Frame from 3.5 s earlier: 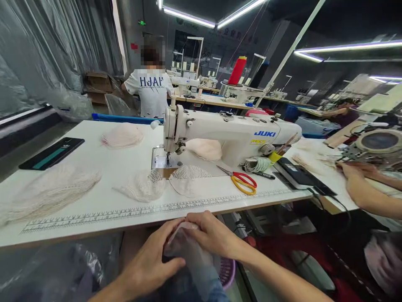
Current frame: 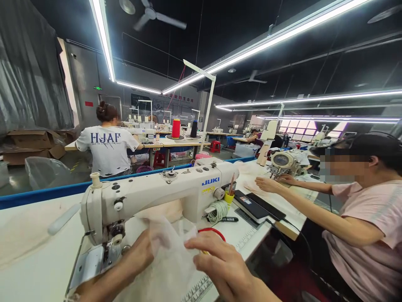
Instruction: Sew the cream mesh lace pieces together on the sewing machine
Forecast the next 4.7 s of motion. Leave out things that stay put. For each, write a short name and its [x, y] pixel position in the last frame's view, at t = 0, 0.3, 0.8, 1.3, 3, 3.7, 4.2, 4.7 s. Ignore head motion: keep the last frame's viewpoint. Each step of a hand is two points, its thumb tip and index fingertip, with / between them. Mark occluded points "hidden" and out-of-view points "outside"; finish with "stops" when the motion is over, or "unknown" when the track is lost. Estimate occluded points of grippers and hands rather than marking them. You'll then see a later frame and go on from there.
sheer mesh lining piece: [170, 252] outside hidden outside outside outside outside outside
cream lace cup piece: [153, 262] [153, 262] [153, 262] [153, 262] [153, 262] [148, 274] [167, 241] [167, 241]
left hand: [164, 238]/[171, 244] [164, 256]/[182, 264] unknown
right hand: [203, 262]/[192, 270] outside outside outside unknown

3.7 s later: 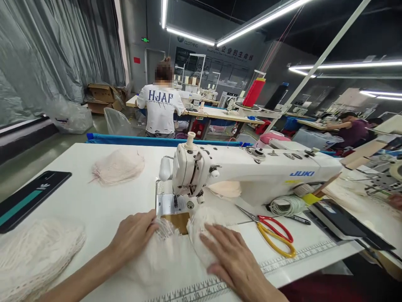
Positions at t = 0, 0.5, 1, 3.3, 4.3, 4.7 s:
sheer mesh lining piece: [165, 260] [174, 259] [174, 252] [159, 206] stops
cream lace cup piece: [158, 247] [168, 248] [169, 245] [162, 207] [162, 204] [163, 202]
cream lace cup piece: [207, 231] [228, 211] stops
left hand: [155, 222]/[152, 230] [164, 224]/[166, 218] [179, 213]/[178, 222] unknown
right hand: [211, 257]/[204, 235] [203, 249]/[193, 241] [198, 238]/[193, 241] [179, 236]/[179, 219] [180, 231]/[180, 216] [180, 231]/[179, 214]

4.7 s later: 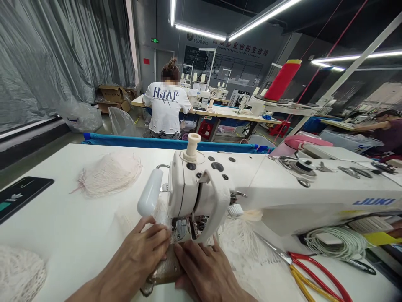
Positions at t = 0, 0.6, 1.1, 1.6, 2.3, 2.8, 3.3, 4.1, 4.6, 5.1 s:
sheer mesh lining piece: [148, 231] [142, 232] [164, 266] [162, 241] [153, 244] [150, 243] [150, 243] [151, 235] [150, 232] outside
cream lace cup piece: [156, 225] [149, 228] [166, 259] [165, 234] [160, 237] [160, 236] [160, 234] [159, 226] [158, 226] [173, 300]
left hand: [169, 241]/[172, 249] [166, 241]/[170, 241] [174, 281]/[173, 261] [175, 251]/[177, 241] [169, 250]/[171, 262] [181, 272]/[173, 265] [180, 266]/[180, 255] [180, 261]/[179, 251] [173, 245]/[174, 231] unknown
right hand: [173, 283]/[175, 247] [170, 284]/[170, 241] [177, 291]/[181, 259] [179, 264]/[181, 237] [183, 261]/[175, 260] [183, 265]/[178, 269] outside/[178, 249] [180, 300]/[177, 249] [183, 275]/[178, 248] [190, 271]/[185, 271]

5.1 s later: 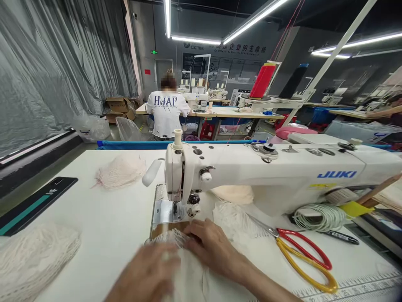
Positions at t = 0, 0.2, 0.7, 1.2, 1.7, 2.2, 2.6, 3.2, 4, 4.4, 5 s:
sheer mesh lining piece: [179, 273] [178, 271] [171, 256] [174, 242] [175, 229] [178, 223] [178, 220] [179, 224] [175, 225] [175, 225] [174, 228]
cream lace cup piece: [176, 260] [178, 259] [171, 243] [173, 231] [172, 218] [172, 213] [172, 212] [172, 213] [169, 216] [170, 217] [169, 219]
right hand: [189, 241]/[185, 240] [191, 238]/[192, 242] [175, 256]/[180, 240] [178, 238]/[178, 225] [180, 256]/[183, 232] [177, 250]/[181, 228] [178, 251]/[181, 229] [180, 263]/[180, 244] [184, 250]/[183, 235] [187, 236]/[181, 229] [187, 238]/[186, 245]

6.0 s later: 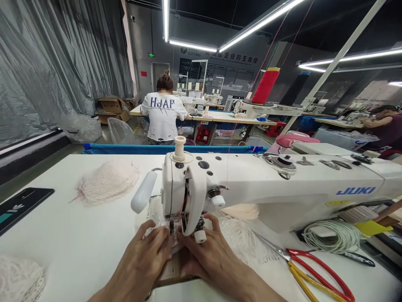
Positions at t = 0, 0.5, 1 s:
left hand: [169, 242]/[178, 238] [167, 250]/[173, 253] [171, 254]/[173, 251]
right hand: [176, 275]/[176, 237] [178, 267]/[185, 248] [174, 282]/[178, 248]

